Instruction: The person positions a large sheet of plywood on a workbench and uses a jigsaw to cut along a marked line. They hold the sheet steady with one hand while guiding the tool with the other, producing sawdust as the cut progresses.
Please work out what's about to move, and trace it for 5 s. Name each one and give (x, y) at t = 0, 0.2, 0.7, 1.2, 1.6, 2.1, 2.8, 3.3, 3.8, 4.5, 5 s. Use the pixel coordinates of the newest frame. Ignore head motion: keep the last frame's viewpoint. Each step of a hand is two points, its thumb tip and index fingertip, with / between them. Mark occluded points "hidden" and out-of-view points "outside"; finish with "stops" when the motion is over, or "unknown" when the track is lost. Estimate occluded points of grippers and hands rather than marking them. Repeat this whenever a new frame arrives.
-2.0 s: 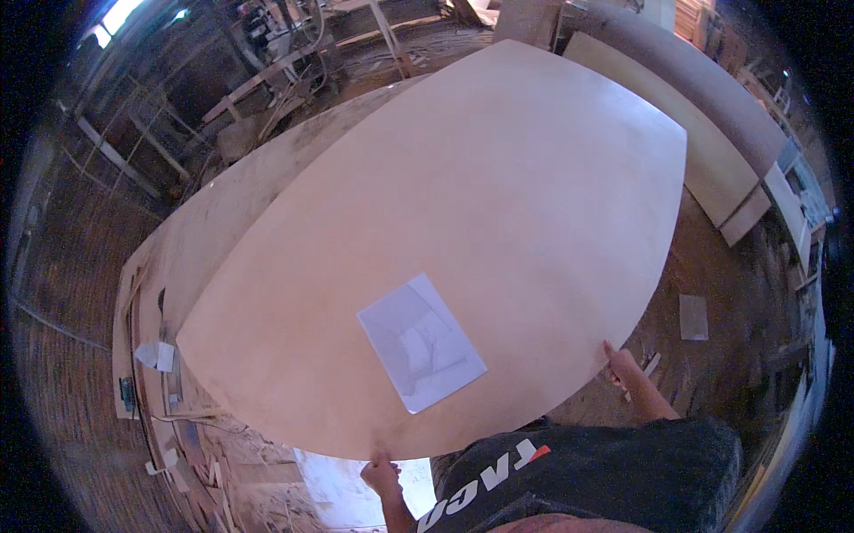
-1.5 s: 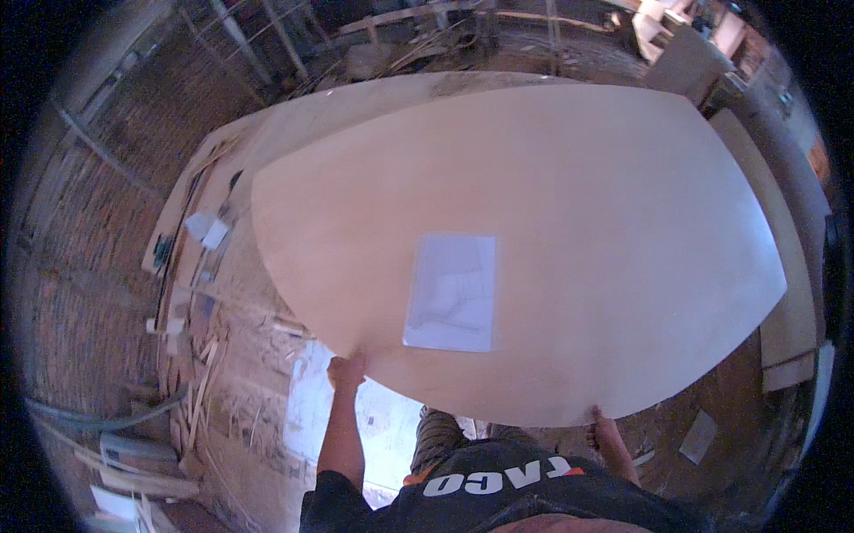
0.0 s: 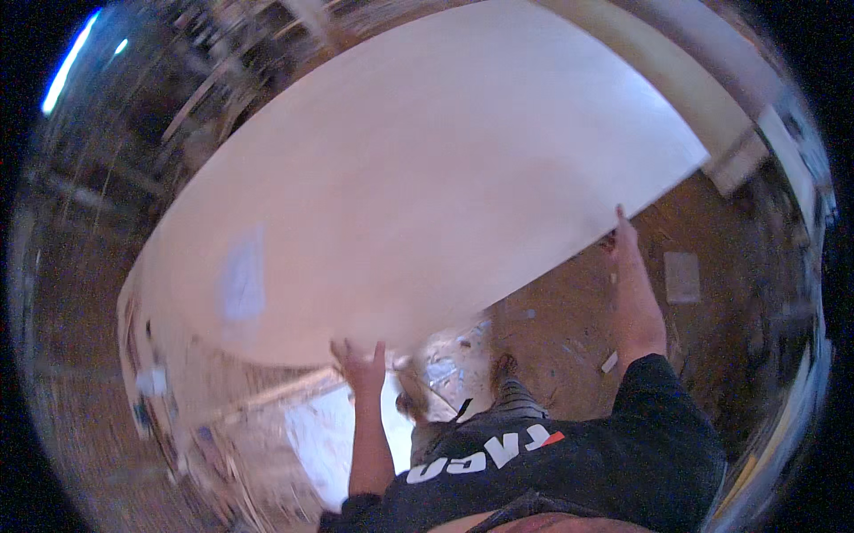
large plywood sheet: (447, 173) (374, 192) (343, 220) (336, 245) (305, 287) (362, 298) (322, 322) (288, 361) (290, 395) (268, 402) (267, 409)
left hand: (350, 359)/(311, 355) (359, 350)/(319, 345) (327, 359)/(292, 349) (267, 371)/(246, 351) (243, 382)/(221, 369) (275, 421)/(258, 413) (289, 418)/(260, 400) (242, 396)/(219, 378) (241, 439)/(227, 423) (296, 509)/(304, 507) (252, 489)/(257, 489)
right hand: (580, 223)/(573, 235) (594, 199)/(589, 204) (587, 227)/(585, 235) (532, 357)/(529, 361) (396, 455)/(396, 451) (579, 474)/(599, 478) (537, 519)/(554, 518) outside outside (388, 515)/(407, 505) (323, 515)/(331, 507)

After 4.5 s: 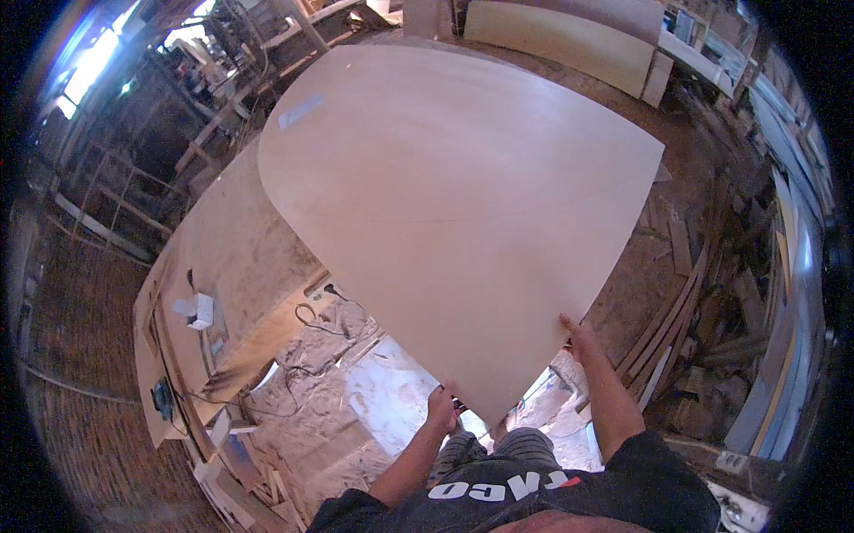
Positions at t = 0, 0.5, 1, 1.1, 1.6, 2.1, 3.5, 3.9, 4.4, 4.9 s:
large plywood sheet: (440, 187) (434, 204) (439, 181) (424, 184) (433, 180) (415, 197) (480, 157) (445, 138) (451, 151) (473, 166)
left hand: (456, 377)/(464, 378) (379, 396)/(382, 400) (341, 390)/(356, 406) (345, 389)/(357, 412) (360, 393)/(363, 417) (362, 389)/(364, 408) (406, 349)/(406, 371) (404, 344)/(402, 369) (392, 374)/(383, 390) (419, 421)/(427, 433)
right hand: (569, 314)/(576, 315) (496, 364)/(497, 364) (624, 261)/(639, 280) (628, 251)/(634, 270) (640, 244)/(633, 260) (641, 253)/(631, 254) (642, 194)/(645, 217) (633, 189)/(633, 209) (627, 205)/(624, 224) (596, 255)/(588, 263)

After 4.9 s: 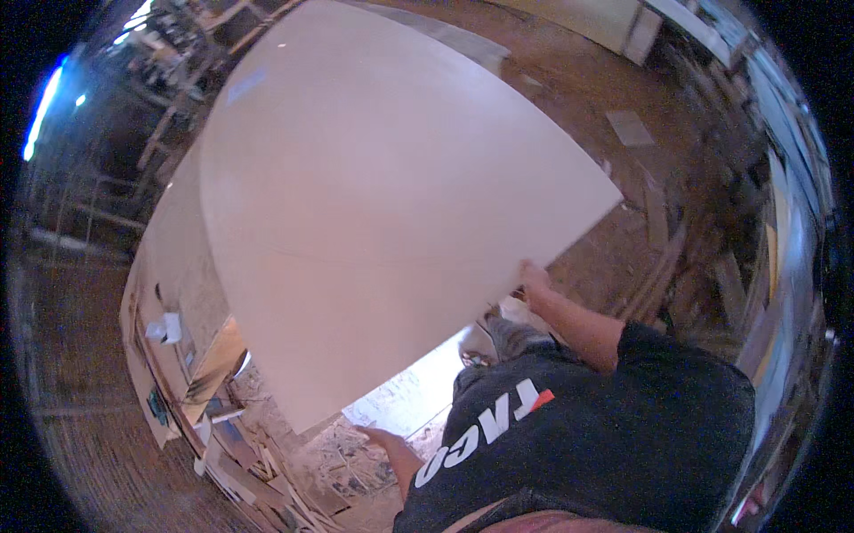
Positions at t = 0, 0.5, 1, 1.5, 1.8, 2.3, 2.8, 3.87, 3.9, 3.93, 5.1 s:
large plywood sheet: (374, 173) (343, 168) (344, 161) (358, 151) (355, 133) (338, 201) (203, 211) stops
teal corded jigsaw: (157, 405) (157, 405) (157, 405) (157, 405) (157, 405) (157, 405) (157, 405) (157, 405) (157, 405) (157, 405) (140, 400)
left hand: (343, 428)/(356, 433) (394, 373)/(402, 372) (417, 336)/(426, 334) (423, 342)/(430, 336) (428, 326)/(435, 326) (476, 361)/(479, 363) (413, 496)/(420, 496) (323, 520)/(325, 519) (320, 519)/(320, 518) (317, 518)/(315, 517) (286, 521)/(290, 520)
right hand: (510, 262)/(503, 268) (562, 246)/(566, 242) (572, 197)/(571, 202) (577, 207)/(574, 207) (582, 193)/(576, 198) (584, 196)/(587, 182) (359, 268)/(373, 265) (134, 449)/(131, 446) (135, 440)/(134, 436) (136, 432)/(136, 428) (119, 404)/(127, 404)

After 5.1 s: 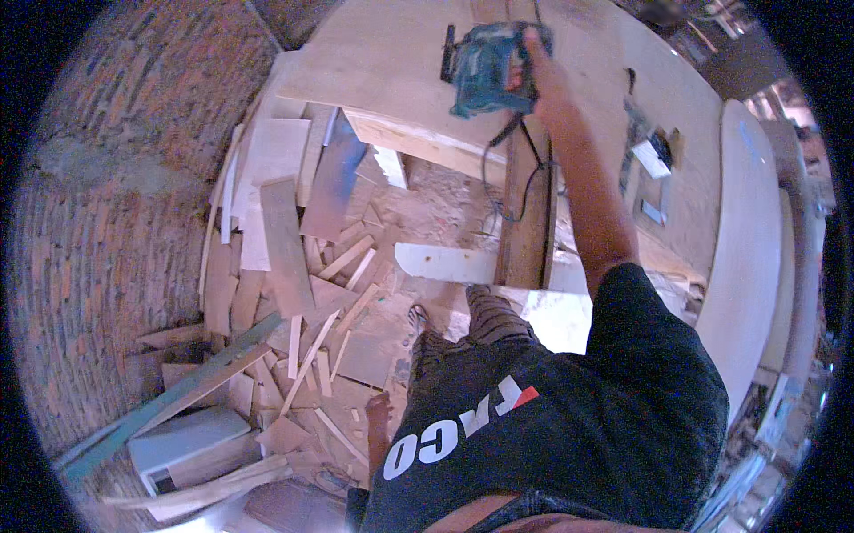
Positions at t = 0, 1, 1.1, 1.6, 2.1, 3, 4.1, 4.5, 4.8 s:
teal corded jigsaw: (494, 69) (729, 483) (712, 495) outside outside outside (733, 470) (741, 452) (749, 437)
left hand: (386, 393)/(386, 391) (500, 343)/(496, 341) (539, 340)/(534, 338) (611, 429)/(626, 403) (614, 479)/(623, 471) (687, 443)/(687, 421) (732, 461)/(734, 450) (739, 456)/(740, 445) (743, 444)/(745, 436)
right hand: (529, 35)/(520, 55) (715, 526)/(721, 508) outside/(703, 519) outside outside outside (730, 493)/(734, 480) (740, 475)/(744, 461) (751, 461)/(754, 446)

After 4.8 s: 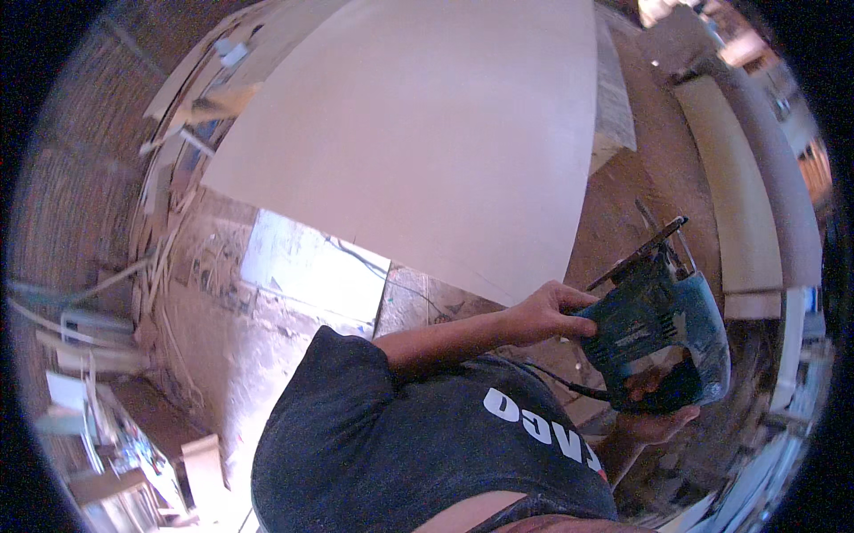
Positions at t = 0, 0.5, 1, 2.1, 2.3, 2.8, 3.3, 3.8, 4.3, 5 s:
large plywood sheet: (447, 100) (447, 100) (447, 100) (543, 201) (544, 196) (543, 201) (507, 210) (454, 96) (452, 107) (434, 155)
teal corded jigsaw: (654, 330) (672, 321) (616, 338) (584, 345) (585, 344) (585, 345) (579, 347) (635, 344) (630, 347) (632, 339)
left hand: (590, 334)/(604, 315) (618, 340)/(619, 321) (457, 300)/(453, 311) (462, 279)/(462, 290) (461, 279)/(462, 289) (462, 279)/(463, 290) (465, 285)/(459, 297) (443, 288)/(440, 284) (443, 283)/(441, 275) (449, 258)/(447, 261)
right hand: (693, 414)/(682, 353) (715, 348)/(703, 311) (626, 347)/(626, 312) (590, 352)/(586, 315) (591, 351)/(586, 315) (593, 350)/(586, 318) (591, 357)/(586, 320) (637, 358)/(648, 324) (635, 352)/(645, 318) (641, 345)/(650, 313)

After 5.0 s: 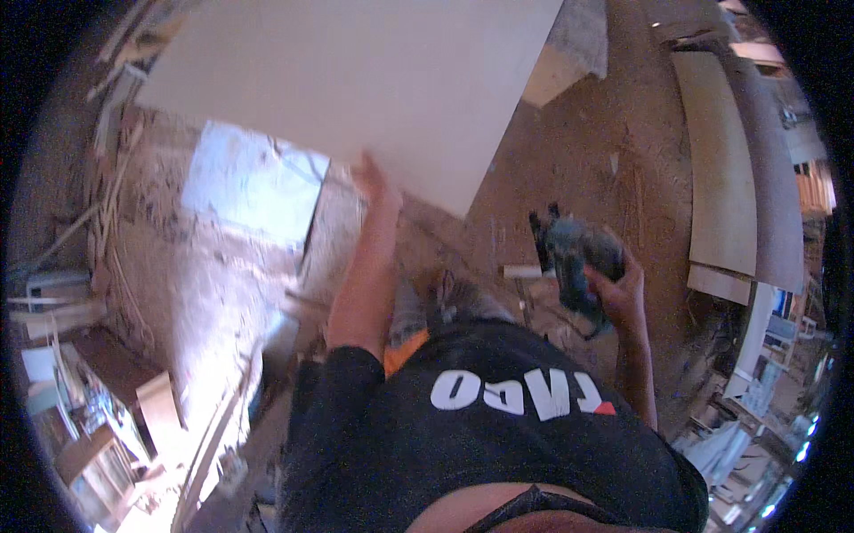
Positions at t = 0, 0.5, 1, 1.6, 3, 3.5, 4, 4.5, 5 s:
large plywood sheet: (380, 60) (420, 104) (455, 121) (470, 116) stops
teal corded jigsaw: (580, 263) (519, 235) (520, 227) stops
left hand: (370, 154)/(372, 160) (383, 169)/(386, 188) (388, 168)/(394, 180) (388, 165)/(396, 179) (391, 165)/(404, 175) stops
right hand: (590, 272)/(605, 235) (535, 244)/(531, 199) (530, 238)/(523, 190) (531, 237)/(522, 187) (527, 236)/(516, 189) (534, 235)/(522, 192) (528, 238)/(520, 191) stops

